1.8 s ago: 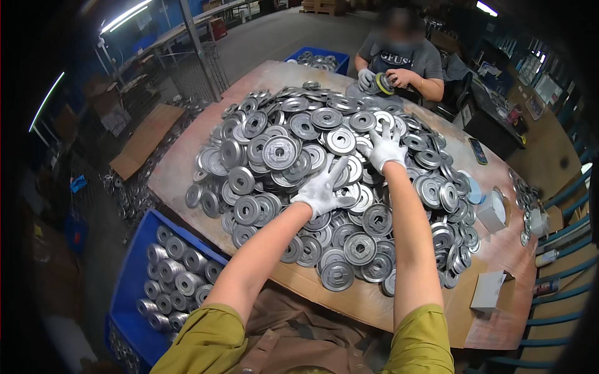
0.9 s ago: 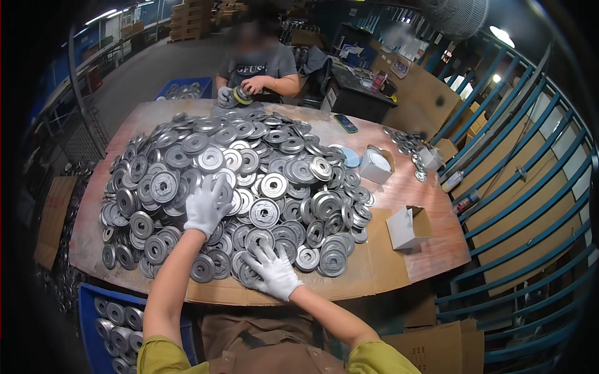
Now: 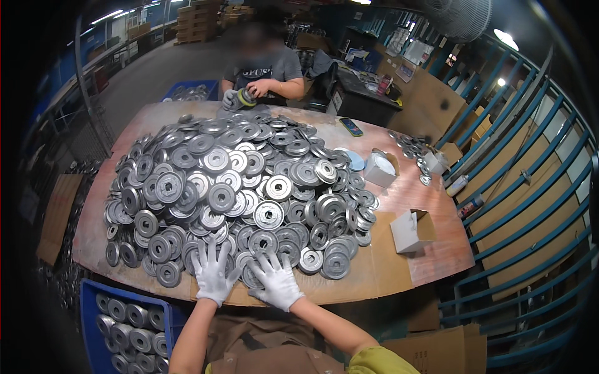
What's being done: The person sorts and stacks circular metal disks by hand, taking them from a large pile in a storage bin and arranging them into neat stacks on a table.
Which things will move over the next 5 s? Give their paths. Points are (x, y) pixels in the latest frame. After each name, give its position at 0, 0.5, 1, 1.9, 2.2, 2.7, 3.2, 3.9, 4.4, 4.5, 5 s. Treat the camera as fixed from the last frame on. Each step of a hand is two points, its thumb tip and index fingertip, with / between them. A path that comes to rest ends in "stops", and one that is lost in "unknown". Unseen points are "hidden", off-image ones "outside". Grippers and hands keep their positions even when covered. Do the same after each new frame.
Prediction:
stack of metal disks: hidden (262, 277) (270, 286) (255, 296) (252, 297) (244, 297) (246, 298) (243, 297) (239, 300) stops
left hand: (237, 271)/(226, 244) (233, 267)/(221, 242) (248, 292)/(254, 284) (229, 287)/(250, 286) (230, 287)/(251, 286) (228, 292)/(240, 285) (230, 290)/(242, 285) (230, 296)/(239, 288) (230, 300)/(235, 291) (230, 300)/(236, 290) (223, 298)/(234, 291)
right hand: (253, 291)/(252, 260) (273, 290)/(267, 275) (287, 285)/(283, 282) (302, 266)/(303, 261) (285, 280)/(283, 276) (260, 281)/(253, 266) (263, 282)/(260, 270) (262, 290)/(258, 276) (263, 291)/(261, 275) (262, 294)/(258, 277) (260, 287)/(261, 273)

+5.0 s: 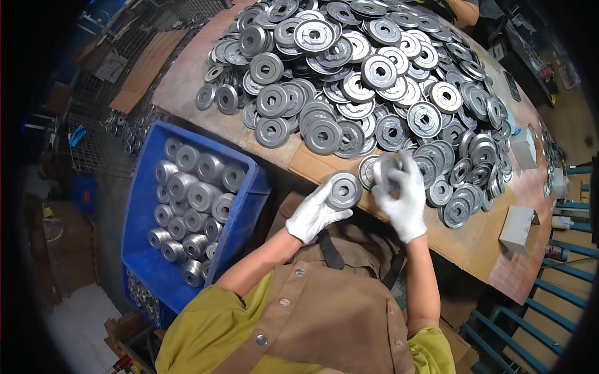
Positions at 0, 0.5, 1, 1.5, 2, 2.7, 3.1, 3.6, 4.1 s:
stack of metal disks: (343, 191) (342, 188) (359, 191) (366, 196) (367, 193) stops
shiny metal disk: (373, 172) (374, 172) (365, 190) hidden hidden hidden hidden hidden hidden
left hand: (327, 181)/(342, 178) (323, 177)/(339, 175) (340, 179)/(354, 175) (353, 185)/(362, 179) (357, 189)/(360, 178) (355, 188)/(359, 176) (354, 186)/(360, 176) (352, 183)/(361, 176) (349, 181)/(360, 175)
right hand: (379, 189)/(391, 175) (371, 192)/(378, 172) (391, 188)/(392, 181) (424, 184)/(434, 171) (414, 180)/(429, 154) (405, 177)/(419, 159) (436, 176)/(432, 173) (420, 170)/(440, 150) (408, 178)/(407, 168)

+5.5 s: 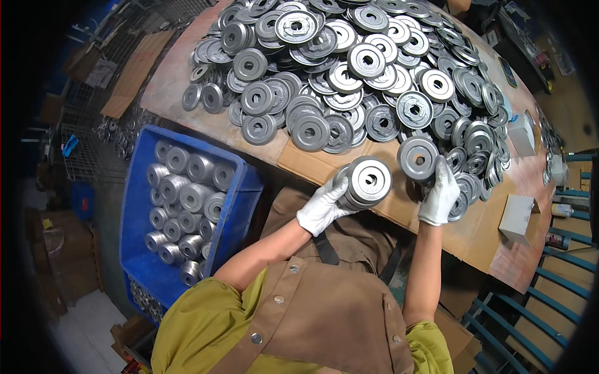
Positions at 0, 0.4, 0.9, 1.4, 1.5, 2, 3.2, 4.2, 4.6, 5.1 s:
left hand: (343, 179)/(351, 169) (341, 176)/(352, 168) (342, 175)/(353, 169) (339, 175)/(352, 168) (339, 173)/(352, 168) (370, 200)/(376, 150) (373, 190)/(357, 143) (368, 199)/(355, 154) (369, 200)/(358, 162) (365, 199)/(355, 162)
right hand: (441, 160)/(434, 157) (419, 187)/(430, 168) (443, 179)/(451, 164) (388, 191)/(413, 162) (381, 187)/(400, 158) (375, 199)/(396, 154) (453, 199)/(489, 193) (447, 122)/(482, 105) (467, 103)/(490, 83) (478, 96)/(492, 80)

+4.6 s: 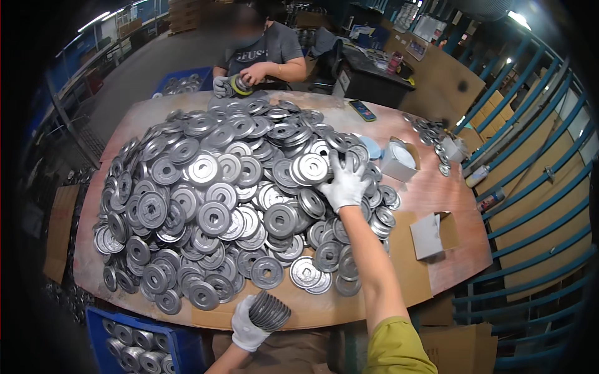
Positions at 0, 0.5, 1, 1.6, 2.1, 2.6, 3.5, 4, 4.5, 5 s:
white folded sanding pad: hidden hidden hidden hidden hidden hidden (289, 319) (278, 329) stops
right hand: (320, 187)/(333, 153) (331, 168)/(338, 142) (413, 195)/(417, 183) (450, 215)/(451, 212) (323, 283)/(320, 277) (329, 227)/(334, 220) (289, 283)/(289, 265) (288, 244)/(281, 236) (283, 262)/(268, 240) (304, 210)/(299, 191)

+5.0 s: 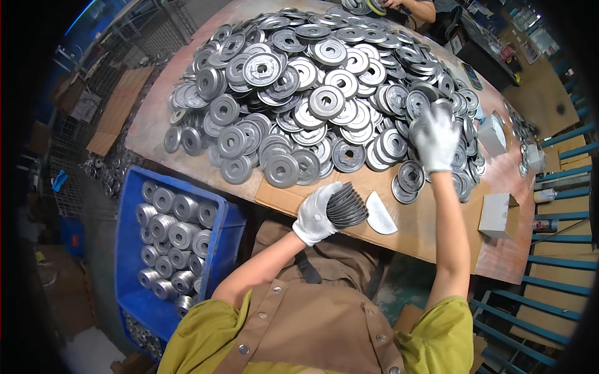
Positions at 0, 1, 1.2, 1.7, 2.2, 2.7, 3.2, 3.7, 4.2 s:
stack of metal disks: (346, 207) (349, 203) (352, 201) (352, 197) (352, 197) (353, 196) (356, 196) (354, 196) (345, 196)
white folded sanding pad: (379, 214) (379, 214) (379, 214) (379, 214) (379, 214) (379, 214) (399, 206) (390, 196) (347, 184)
left hand: (352, 217)/(337, 182) (352, 217)/(339, 178) (351, 214)/(342, 179) (356, 209)/(345, 168) (356, 210)/(340, 168) (359, 211)/(341, 168) (362, 210)/(347, 175) (360, 210)/(346, 175) (355, 205)/(344, 177)
right hand: (415, 127)/(418, 108) (358, 219)/(386, 179) (344, 214)/(371, 174) (348, 196)/(360, 165) (345, 209)/(375, 173) (345, 216)/(381, 178) (394, 218)/(404, 200) (391, 206)/(393, 182) (354, 202)/(359, 178)

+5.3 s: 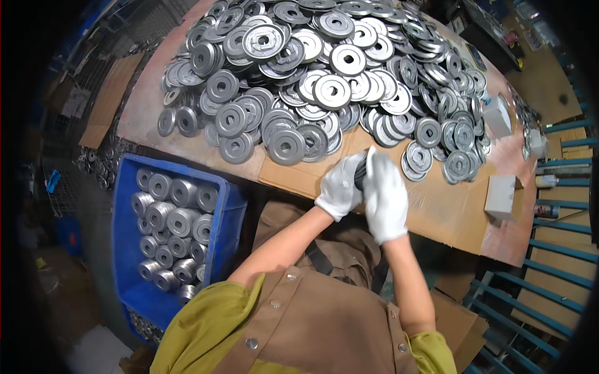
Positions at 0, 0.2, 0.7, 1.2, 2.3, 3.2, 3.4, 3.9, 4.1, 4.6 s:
stack of metal disks: (361, 174) (364, 176) (364, 174) (372, 173) (366, 179) (377, 177) (378, 179) (367, 181) (370, 177) (373, 176)
white folded sanding pad: (371, 161) (375, 159) (376, 157) (364, 143) (372, 149) (391, 170) (387, 156) (370, 152) (380, 156) (387, 163)
left hand: (372, 179)/(365, 154) (375, 181)/(365, 154) (372, 181)/(366, 153) (376, 186)/(367, 152) (377, 184)/(368, 155) (384, 183)/(377, 156) (379, 182)/(373, 157) (380, 185)/(370, 157) stops
right hand: (370, 177)/(378, 153) (376, 173)/(379, 156) (370, 168)/(378, 151) (377, 148)/(372, 140) (371, 164)/(372, 147) (400, 172)/(397, 158) (385, 162)/(380, 150) (375, 162)/(377, 146) (382, 172)/(385, 155) (387, 177)/(388, 161)

